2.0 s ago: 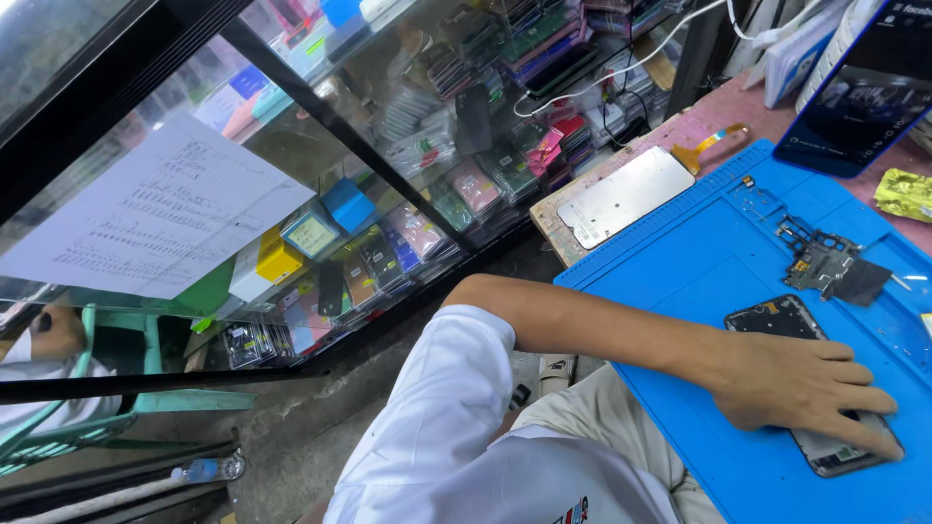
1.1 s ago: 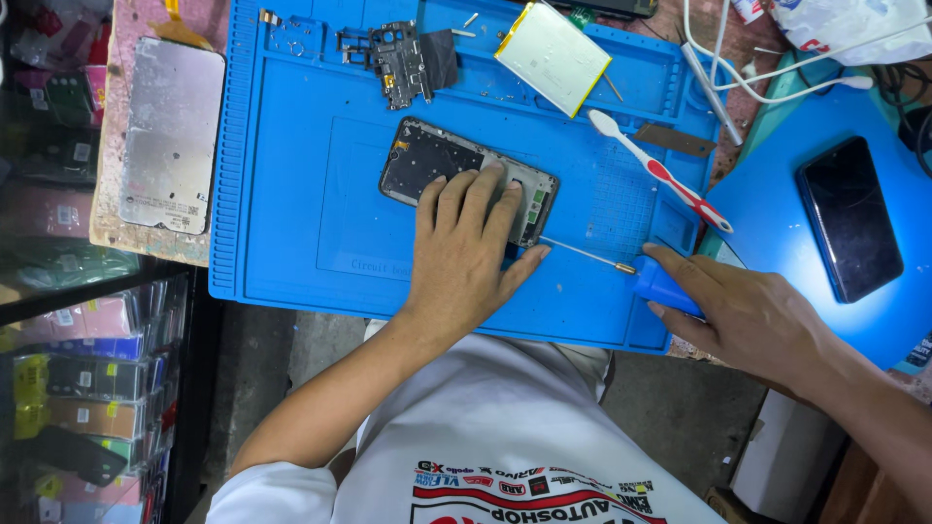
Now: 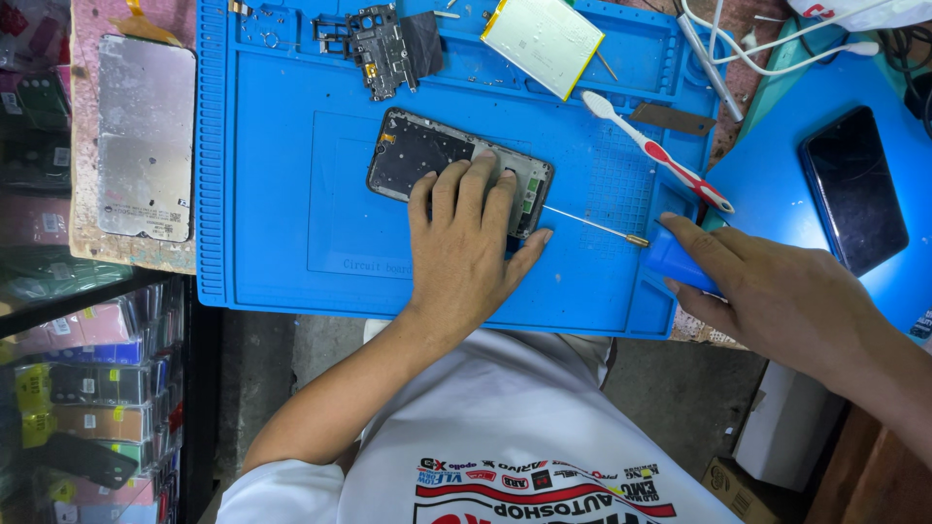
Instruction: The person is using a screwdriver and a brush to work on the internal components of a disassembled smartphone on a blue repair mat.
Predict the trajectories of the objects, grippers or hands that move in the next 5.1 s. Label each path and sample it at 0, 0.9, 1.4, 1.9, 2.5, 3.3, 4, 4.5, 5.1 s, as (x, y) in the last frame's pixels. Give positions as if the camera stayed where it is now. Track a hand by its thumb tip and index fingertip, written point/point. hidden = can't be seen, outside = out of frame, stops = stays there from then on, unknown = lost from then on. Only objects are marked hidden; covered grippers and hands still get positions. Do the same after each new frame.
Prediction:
disassembled phone chassis frame: (460, 173) (464, 174) (462, 175) (462, 175) (463, 175) (465, 175) (466, 176) (494, 227) (527, 179)
blue-handled electric screwdriver tool: (673, 255) (673, 255) (674, 245) (674, 245) (677, 239) (675, 246) (679, 221) (705, 233) (648, 309)
right hand: (670, 299)/(668, 221) (683, 298)/(680, 225) (680, 285)/(682, 216) (681, 288)/(682, 215) (682, 278)/(688, 210) (679, 283)/(685, 213) (683, 261)/(689, 184) (696, 268)/(715, 197) (644, 341)/(651, 267)

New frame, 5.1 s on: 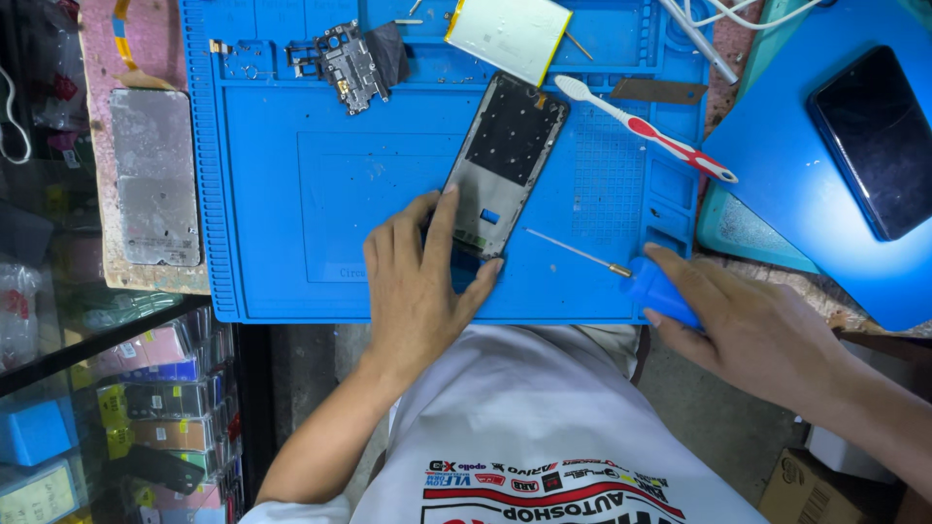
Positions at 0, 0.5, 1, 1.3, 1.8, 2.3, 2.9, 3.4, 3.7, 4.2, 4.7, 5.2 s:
disassembled phone chassis frame: (504, 164) (516, 161) (513, 156) (514, 153) (514, 147) (490, 123) stops
blue-handled electric screwdriver tool: (654, 288) (635, 307) (643, 299) (643, 297) (640, 290) (624, 270) (625, 265) (623, 262) (623, 258) (625, 253) (628, 238) (633, 224)
left hand: (497, 265)/(452, 185) (499, 267)/(487, 204) (505, 265)/(487, 205) (505, 264)/(487, 205) (495, 253)/(489, 202) (479, 232)/(464, 161) (479, 230)/(461, 154) stops
right hand: (652, 322)/(654, 243) (632, 344)/(630, 266) (642, 339)/(637, 261) (640, 333)/(639, 257) (641, 323)/(642, 254) (626, 305)/(622, 233) (625, 301)/(626, 231) (624, 298)/(622, 225) (625, 292)/(627, 221) (627, 286)/(631, 218) (629, 271)/(636, 207) (632, 257)/(641, 193)

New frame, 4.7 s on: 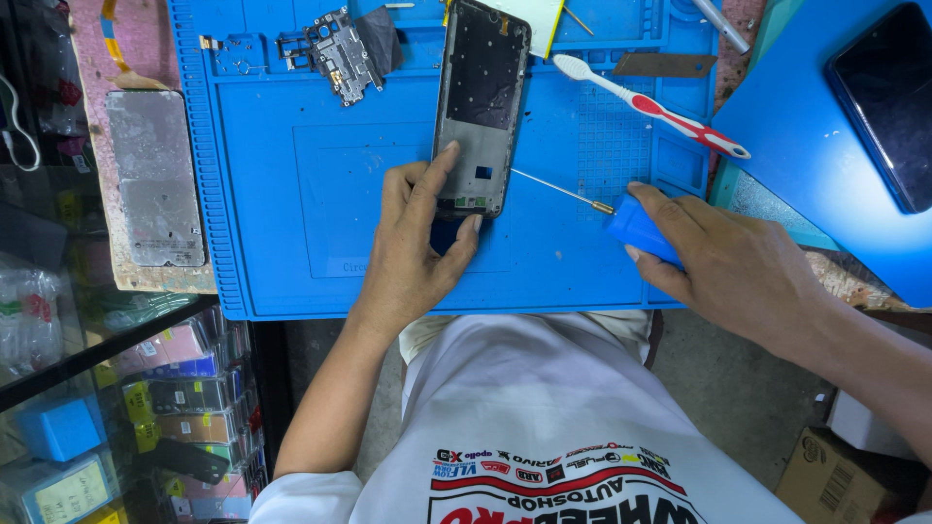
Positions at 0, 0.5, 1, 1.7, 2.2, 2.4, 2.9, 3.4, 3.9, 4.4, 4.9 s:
disassembled phone chassis frame: (482, 109) (483, 110) (483, 109) (473, 144) (466, 164) (464, 162) (463, 160) (462, 160) (463, 159) (537, 192) (551, 195)
blue-handled electric screwdriver tool: (635, 224) (640, 209) (643, 196) (633, 219) (631, 219) (629, 217) (632, 208) (632, 204) (636, 192) (656, 179) (659, 220)
left hand: (478, 225)/(456, 146) (478, 224)/(456, 145) (478, 224)/(456, 145) (452, 248)/(448, 180) (435, 263)/(437, 197) (433, 263)/(436, 198) (432, 261)/(437, 196) (432, 261)/(436, 194) (433, 260)/(437, 194) (521, 346)/(535, 256) (559, 269)/(560, 222)
right hand: (637, 258)/(642, 191) (640, 244)/(647, 176) (642, 229)/(652, 161) (636, 254)/(642, 187) (633, 257)/(637, 188) (633, 253)/(638, 182) (633, 244)/(641, 176) (633, 240)/(640, 172) (634, 225)/(644, 158) (651, 216)/(673, 143) (658, 255)/(671, 184)

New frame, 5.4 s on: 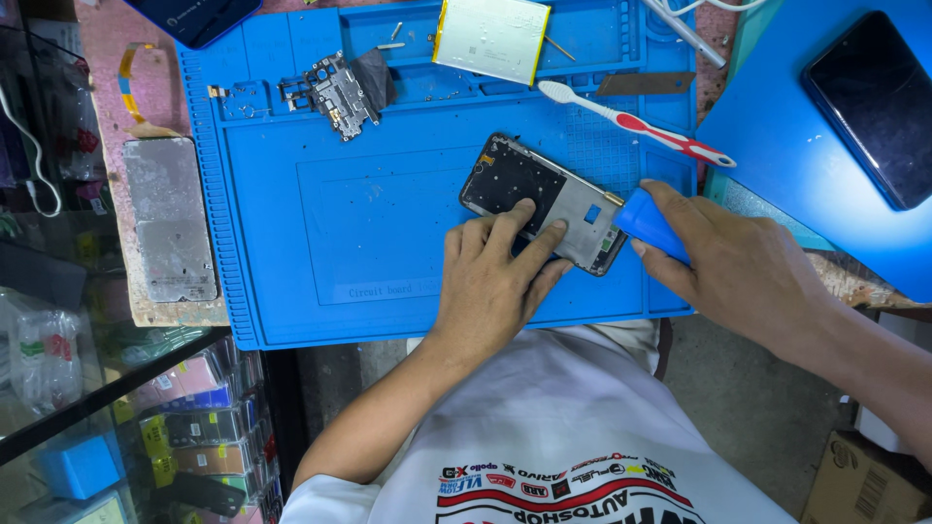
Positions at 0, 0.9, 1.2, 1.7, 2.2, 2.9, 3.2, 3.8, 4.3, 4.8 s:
disassembled phone chassis frame: (543, 204) (547, 203) (547, 202) (562, 199) (562, 199) (562, 199) (562, 199) (567, 194) (522, 198) (479, 212)
blue-handled electric screwdriver tool: (644, 220) (633, 207) (621, 200) (650, 312) (662, 327) (754, 244) (695, 236) (728, 182) (710, 210) (679, 227)
left hand: (568, 272)/(559, 226) (575, 266)/(564, 221) (575, 266)/(565, 222) (524, 315)/(517, 304) (499, 361)/(498, 348) (365, 269)/(353, 274) (555, 269)/(541, 204) (617, 272)/(651, 204) (491, 302)/(540, 251) (491, 267)/(474, 173)
right hand: (647, 257)/(656, 187) (632, 243)/(642, 173) (619, 235)/(628, 165) (664, 348)/(641, 278) (686, 356)/(660, 294) (748, 276)/(767, 204) (694, 268)/(708, 200) (710, 222)/(739, 151) (705, 244)/(727, 180) (682, 260)/(687, 192)

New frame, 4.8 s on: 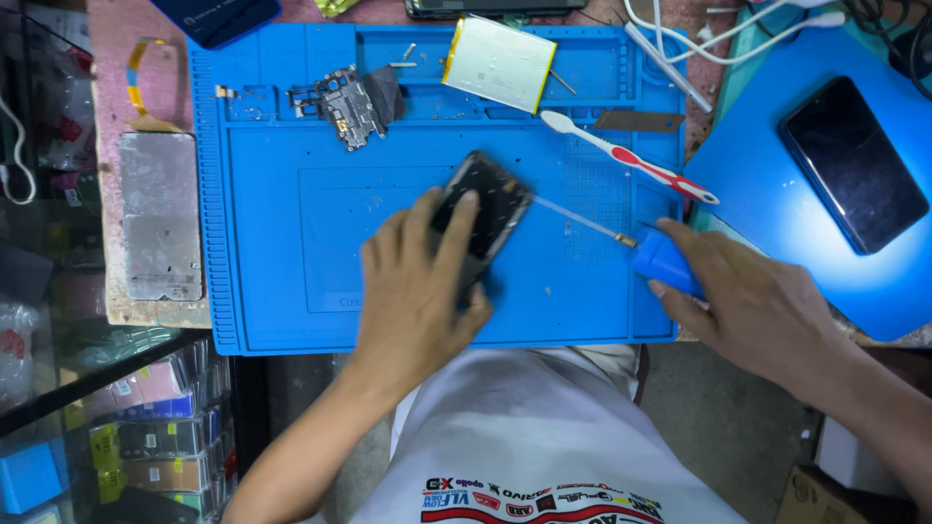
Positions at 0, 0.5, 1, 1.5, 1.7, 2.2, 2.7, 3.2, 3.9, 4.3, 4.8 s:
disassembled phone chassis frame: (466, 233) (442, 249) (442, 244) (444, 241) (445, 239) (445, 238) (446, 236) (453, 245) (549, 274) (553, 269) (552, 267)
blue-handled electric screwdriver tool: (657, 258) (630, 275) (624, 268) stops
left hand: (475, 288)/(464, 195) (446, 305)/(444, 220) (439, 304)/(449, 223) (437, 301)/(450, 218) (436, 298)/(451, 218) (434, 294)/(452, 217) (434, 297)/(448, 219) (464, 314)/(448, 225) (538, 348)/(525, 285) (540, 316)/(521, 261) (539, 312)/(521, 262)
right hand: (658, 290)/(665, 224) (631, 301)/(634, 244) (627, 294)/(629, 240) (629, 293)/(633, 238) (629, 294)/(634, 238) (628, 295)/(635, 239) (628, 296)/(635, 240) (629, 296)/(638, 237) (627, 302)/(640, 240) stops

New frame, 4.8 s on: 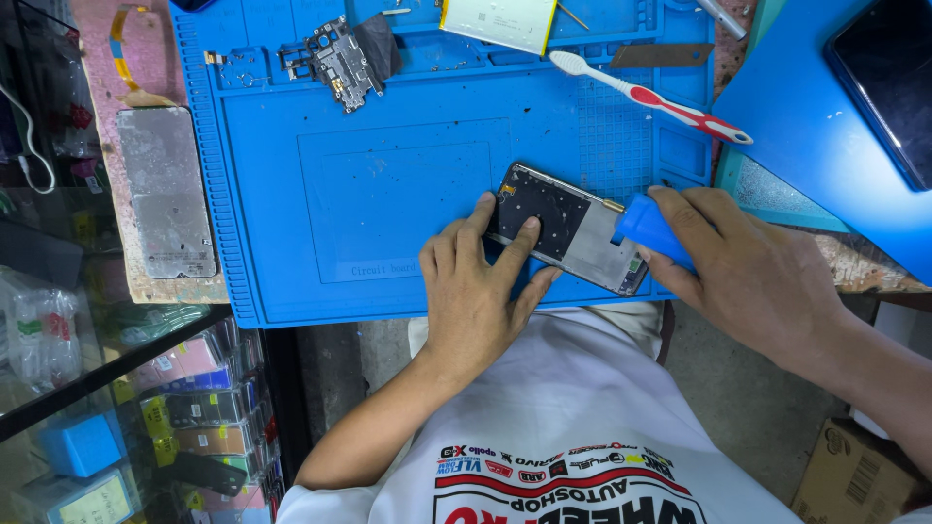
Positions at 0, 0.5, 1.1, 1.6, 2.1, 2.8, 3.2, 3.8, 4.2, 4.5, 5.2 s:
disassembled phone chassis frame: (568, 229) (567, 227) (585, 240) (379, 169) (371, 183) (374, 186) (375, 188) (381, 153) (379, 151) (382, 164) (499, 174)
blue-handled electric screwdriver tool: (647, 226) (639, 229) (744, 211) (647, 234) (610, 252) (607, 244) (606, 238) (605, 233) (599, 243) (598, 242) (654, 210)
left hand: (555, 277)/(534, 224) (554, 275)/(533, 222) (583, 262)/(618, 201) (384, 182)/(388, 168) (376, 201)/(375, 186) (383, 205)/(379, 190) (386, 204)/(383, 190) (387, 174)/(384, 158) (386, 174)/(384, 160) (389, 188)/(387, 171) (496, 220)/(446, 144)
right hand: (647, 263)/(659, 193) (639, 269)/(651, 199) (721, 246)/(756, 180) (647, 268)/(661, 199) (616, 285)/(611, 221) (611, 275)/(608, 214) (611, 270)/(610, 210) (609, 266)/(607, 205) (609, 276)/(603, 214) (609, 275)/(599, 214) (651, 242)/(662, 179)

